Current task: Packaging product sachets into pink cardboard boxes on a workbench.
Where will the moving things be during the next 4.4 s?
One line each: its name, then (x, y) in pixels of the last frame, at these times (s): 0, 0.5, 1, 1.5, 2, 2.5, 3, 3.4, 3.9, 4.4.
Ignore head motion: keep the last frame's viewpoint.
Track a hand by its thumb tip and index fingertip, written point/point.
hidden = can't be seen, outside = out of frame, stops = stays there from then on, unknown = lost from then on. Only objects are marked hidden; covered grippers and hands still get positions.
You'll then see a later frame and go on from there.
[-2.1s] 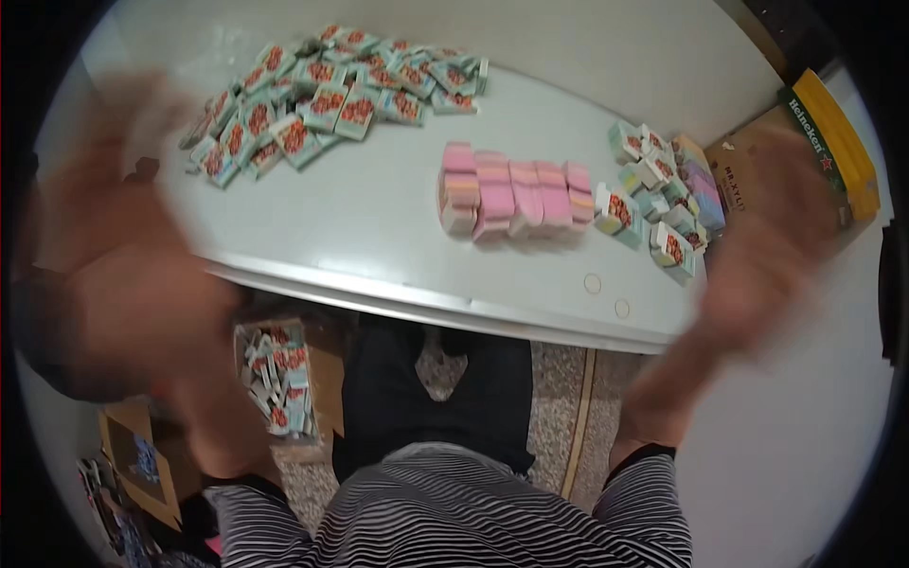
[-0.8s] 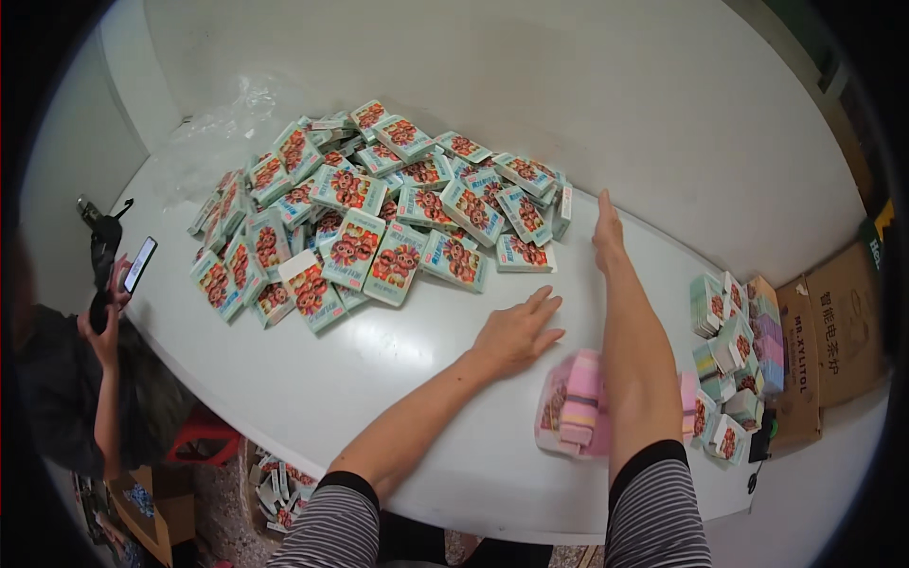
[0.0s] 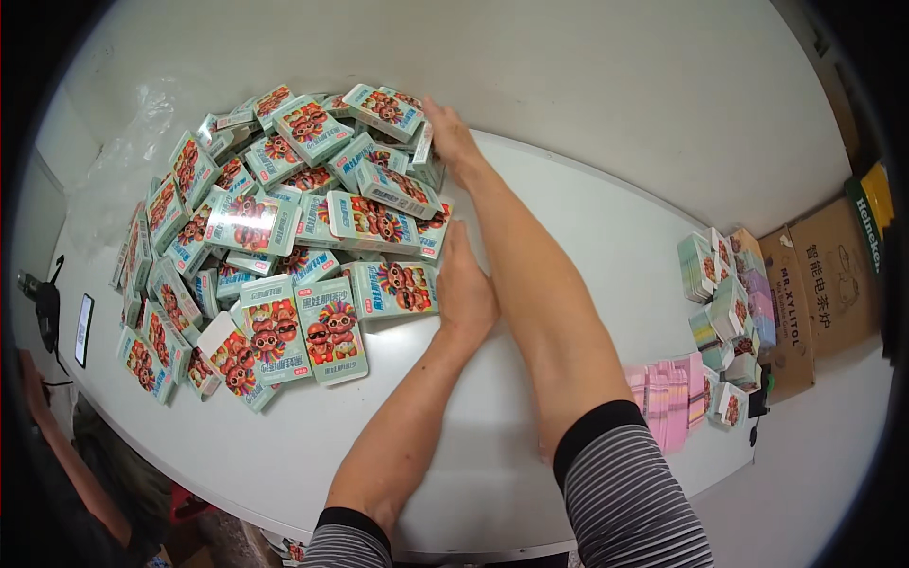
stack of flat pink cartons: (590, 435) (590, 435) (598, 428) (609, 410) (622, 387) (609, 384) stops
stack of flat pink cartons: (618, 426) (618, 426) (622, 421) (631, 404) (644, 386) stops
stack of flat pink cartons: (635, 398) (635, 398) (630, 397) (631, 378) (651, 368) (664, 387) stops
stack of flat pink cartons: (665, 405) (665, 405) (667, 398) (662, 383) (679, 371) (687, 382) stops
stack of flat pink cartons: (693, 389) (696, 397) (700, 405) (689, 384) (701, 371) stops
pile of green printed boxes: (284, 234) (272, 217) stops
bundle of flat green cartons: (729, 308) (729, 308) (729, 308) (729, 308) (729, 308) (728, 302) (749, 270) (749, 239) (749, 239) hidden
bundle of flat green cartons: (697, 267) (697, 267) (697, 267) (697, 267) (697, 267) (697, 267) (697, 267) (697, 267) (692, 247) (728, 237)
left hand: (502, 257)/(458, 216) (500, 266)/(475, 249) (556, 379)/(514, 344) (602, 386)/(579, 365) (625, 370)/(593, 348) (541, 320)/(521, 312) (527, 337)/(515, 340) (527, 341)/(517, 347) stops
right hand: (423, 98)/(436, 109) (637, 381)/(657, 329) (616, 440)/(678, 405) (591, 432)/(628, 386) (618, 415)/(649, 371) (718, 296)/(740, 304) (749, 286)/(755, 265) (726, 260)/(727, 234) (673, 257)/(693, 237) (726, 256)/(737, 225)

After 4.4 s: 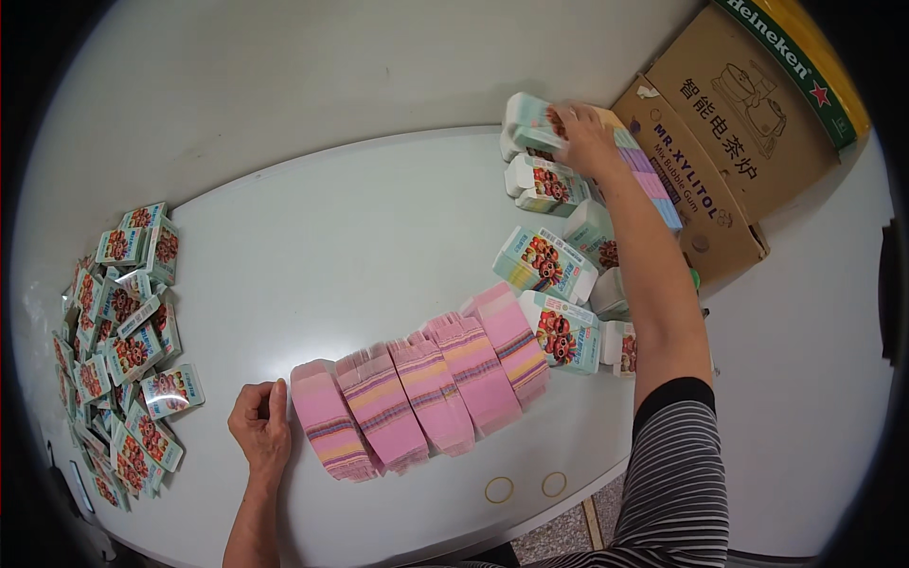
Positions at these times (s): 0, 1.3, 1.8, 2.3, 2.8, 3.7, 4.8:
bundle of flat green cartons: (537, 128) (559, 144) (559, 144) (559, 144) hidden hidden hidden
bundle of flat green cartons: (545, 185) (542, 82) (557, 98) (557, 98) (557, 98) (557, 98) hidden
bundle of flat green cartons: (594, 234) (594, 234) (594, 234) (591, 228) (554, 127) (567, 123) (567, 123)
bundle of flat green cartons: (544, 263) (544, 263) (544, 263) (544, 263) (544, 263) (531, 215) (554, 76)
right hand: (554, 152)/(552, 106) (558, 111)/(549, 59) (563, 135)/(578, 93) (608, 257)/(601, 215) (587, 147)/(586, 105) (551, 247)/(540, 180) (635, 306)/(623, 261)

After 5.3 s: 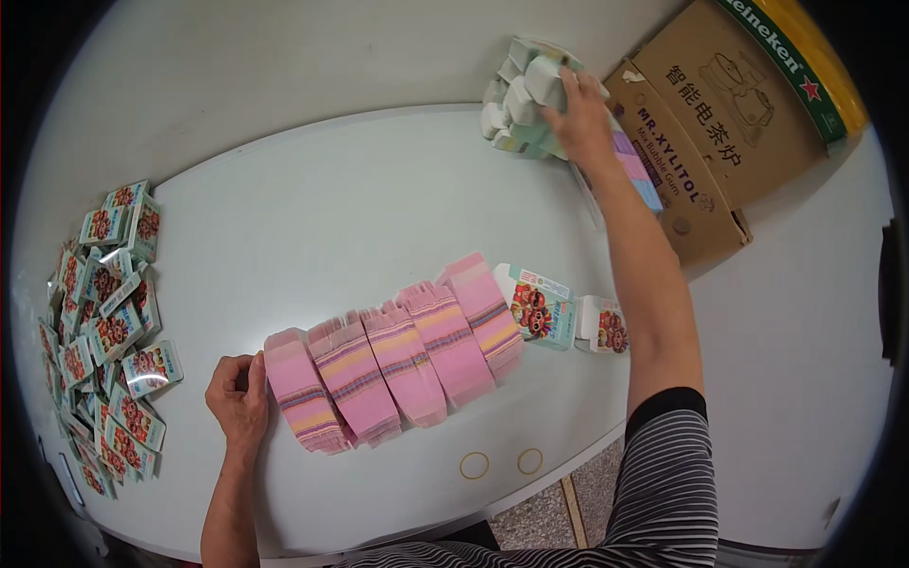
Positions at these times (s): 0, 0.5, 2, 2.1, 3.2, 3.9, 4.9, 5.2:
bundle of flat green cartons: (602, 325) (602, 325) (572, 20) (569, 22) (538, 27) stops
bundle of flat green cartons: (538, 307) (538, 307) (538, 307) (538, 307) (547, 303) (602, 91) (560, 69) (566, 64)
right hand: (551, 104)/(568, 67) (592, 284)/(600, 205) (595, 41)/outside (592, 42)/(579, 0) (554, 350)/(556, 271) (626, 138)/(632, 69) (551, 40)/(556, 21) (555, 34)/(565, 12)

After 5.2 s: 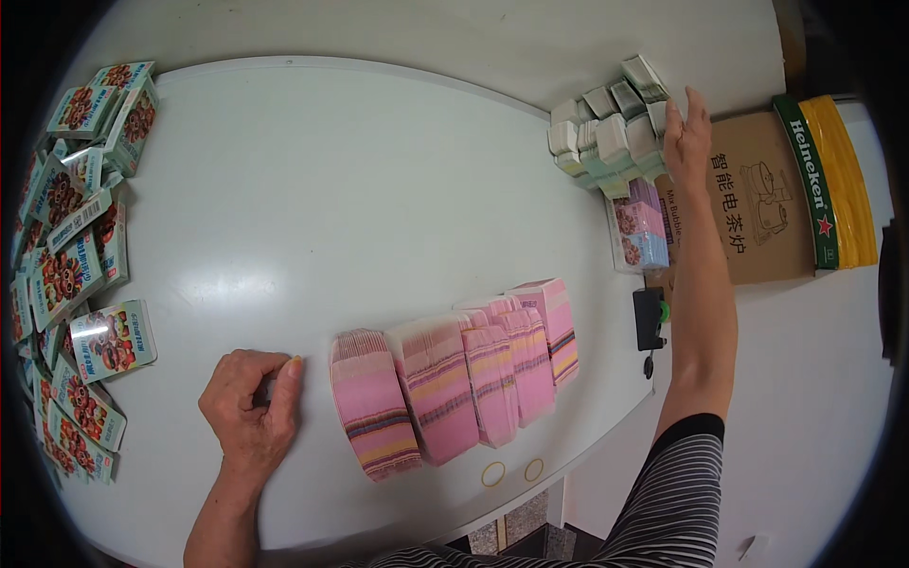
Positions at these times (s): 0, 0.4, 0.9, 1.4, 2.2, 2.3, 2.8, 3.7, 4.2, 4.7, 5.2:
stack of flat pink cartons: (372, 405) (372, 405) (372, 405) (372, 405) (372, 405) (372, 405) (406, 445) (329, 521) (358, 508) (341, 487) (346, 494)
stack of flat pink cartons: (436, 392) (436, 392) (436, 392) (436, 392) (436, 392) (436, 392) (455, 416) (380, 497) (412, 484) (398, 467) (402, 473)
stack of flat pink cartons: (490, 382) (490, 382) (490, 382) (490, 382) (490, 382) (490, 382) (492, 392) (429, 462) (466, 456) (454, 447) (459, 454)
stack of flat pink cartons: (528, 362) (528, 362) (528, 362) (528, 362) (528, 362) (528, 362) (527, 376) (475, 442) (508, 440) stops
stack of flat pink cartons: (554, 329) (554, 329) (554, 329) (554, 329) (554, 329) (555, 333) (588, 407) (534, 478) (550, 503) (519, 517) (520, 515)
left hand: (290, 362)/(283, 371) (292, 362)/(284, 369) (295, 364)/(284, 369) (296, 362)/(284, 366) (278, 349)/(274, 355) (280, 342)/(274, 345) (446, 436)/(390, 398) (382, 485)/(318, 456) (411, 499)/(322, 467) (424, 489)/(317, 443) (423, 496)/(323, 463)
right hand: (669, 103)/(681, 87) (635, 115)/(641, 96) (563, 162)/(581, 130) (580, 168)/(584, 147) (593, 242)/(560, 240) (589, 277)/(552, 267) (534, 363)/(530, 324) (459, 463)/(520, 390) (475, 432)/(544, 378) (490, 419)/(563, 379) (494, 421)/(558, 386)

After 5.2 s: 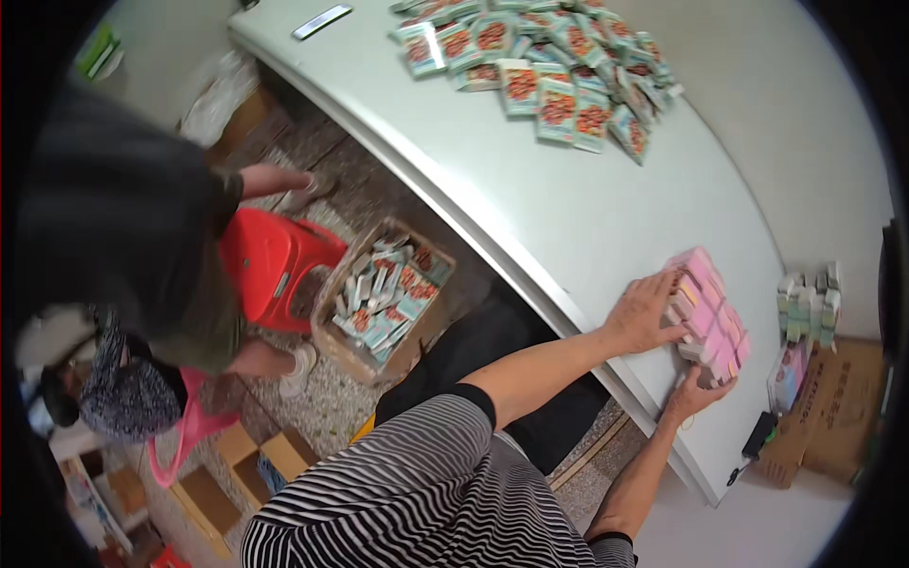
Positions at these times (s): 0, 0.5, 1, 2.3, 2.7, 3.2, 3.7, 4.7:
stack of flat pink cartons: (689, 277) (689, 284) (687, 282) (699, 289) (717, 319) stops
stack of flat pink cartons: (702, 301) (705, 304) (702, 301) (706, 312) (721, 344) stops
stack of flat pink cartons: (713, 327) (712, 330) (711, 327) (713, 329) (728, 361) (722, 353) (721, 352) (745, 377)
stack of flat pink cartons: (724, 345) (733, 335) (736, 327) (775, 417) stops
stack of flat pink cartons: (733, 359) (742, 349) (744, 338) (751, 422) stops
left hand: (684, 334)/(673, 269) (681, 330)/(673, 269) (679, 326)/(673, 267) (690, 299)/(680, 279) (707, 330)/(697, 309) (710, 343)/(698, 288) (708, 358)/(699, 297) (709, 356)/(698, 301)
right hand: (701, 362)/(735, 373) (706, 350)/(740, 361) (709, 334)/(743, 335) (706, 328)/(714, 322) (721, 356)/(725, 350) (713, 355)/(731, 363) (706, 358)/(728, 364) (731, 377)/(748, 392)

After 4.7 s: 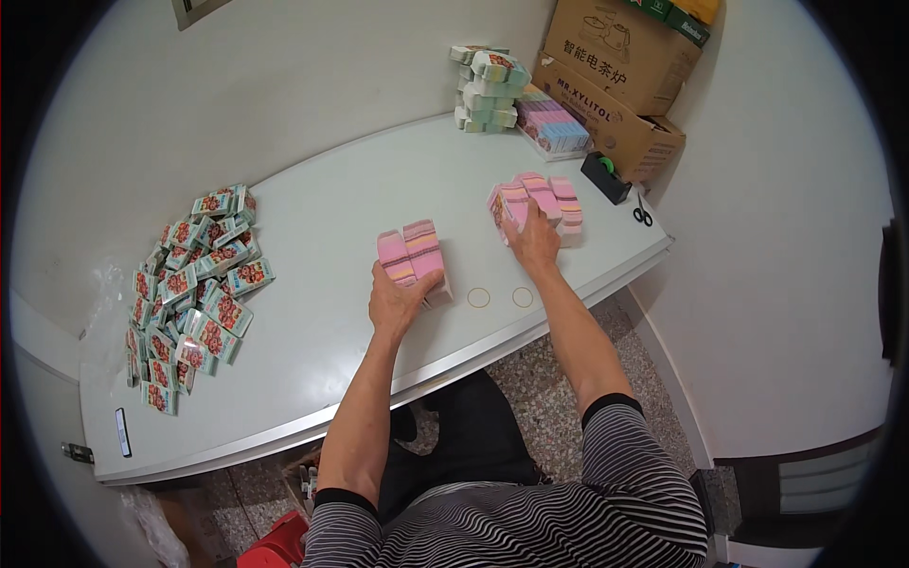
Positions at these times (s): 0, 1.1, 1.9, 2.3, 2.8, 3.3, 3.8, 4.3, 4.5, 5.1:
stack of flat pink cartons: (395, 260) (397, 257) (401, 258) (400, 257) (396, 261) (404, 257) (395, 280) (361, 307) (370, 334) (356, 362)
stack of flat pink cartons: (567, 210) (567, 210) (566, 208) (577, 207) (607, 220) stops
left hand: (440, 273)/(395, 265) (443, 272)/(396, 266) (443, 274)/(397, 263) (443, 273)/(396, 264) (444, 273)/(395, 263) (425, 262)/(400, 266) (378, 271)/(388, 275) (351, 313)/(356, 302) (354, 340)/(359, 324) (358, 369)/(347, 365)
right hand: (506, 223)/(533, 201) (493, 271)/(503, 254) (551, 237)/(585, 208) (569, 234)/(595, 207) (609, 236)/(638, 217) (434, 251)/(436, 258) (445, 247)/(440, 253) (441, 290)/(451, 266) (395, 330)/(388, 313) (386, 363)/(388, 317)

